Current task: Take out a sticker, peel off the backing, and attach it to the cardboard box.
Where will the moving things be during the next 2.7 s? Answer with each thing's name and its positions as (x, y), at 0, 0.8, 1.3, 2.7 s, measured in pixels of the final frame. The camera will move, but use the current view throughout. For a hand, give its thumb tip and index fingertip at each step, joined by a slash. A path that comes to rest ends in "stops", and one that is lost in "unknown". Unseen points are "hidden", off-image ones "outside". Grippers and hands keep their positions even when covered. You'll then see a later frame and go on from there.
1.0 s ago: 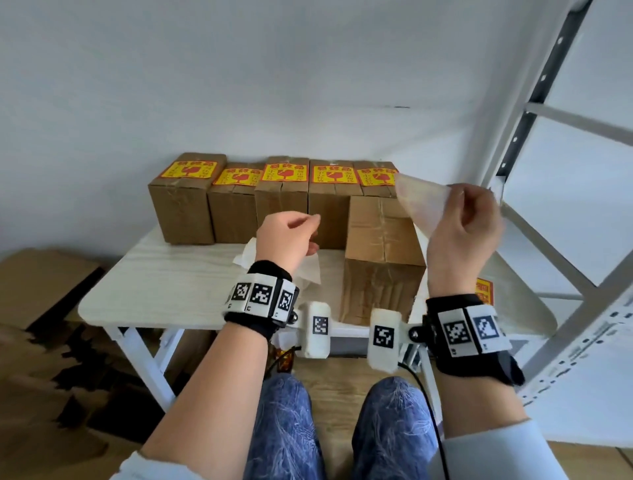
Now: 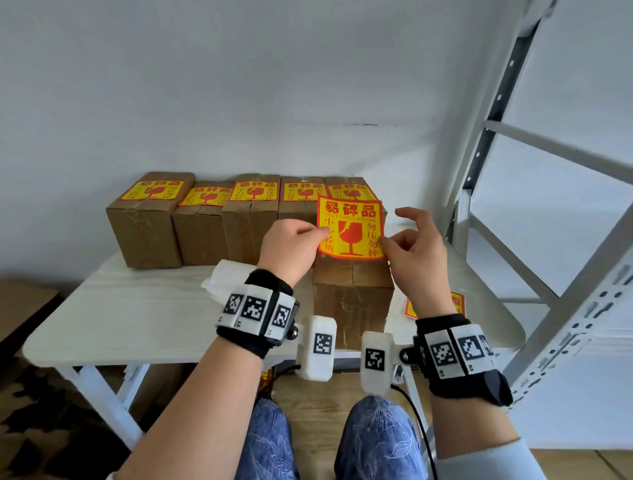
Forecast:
brown cardboard box: (353, 284) (353, 284) (354, 280) (416, 197)
yellow and red fragile sticker: (350, 230) (351, 244) (351, 246) (415, 171)
left hand: (328, 224)/(329, 248) (329, 237)/(322, 254) (333, 236)/(335, 217) (430, 192)/(402, 172)
right hand: (385, 237)/(394, 213) (386, 241)/(375, 236) (373, 240)/(372, 223) (431, 183)/(427, 182)

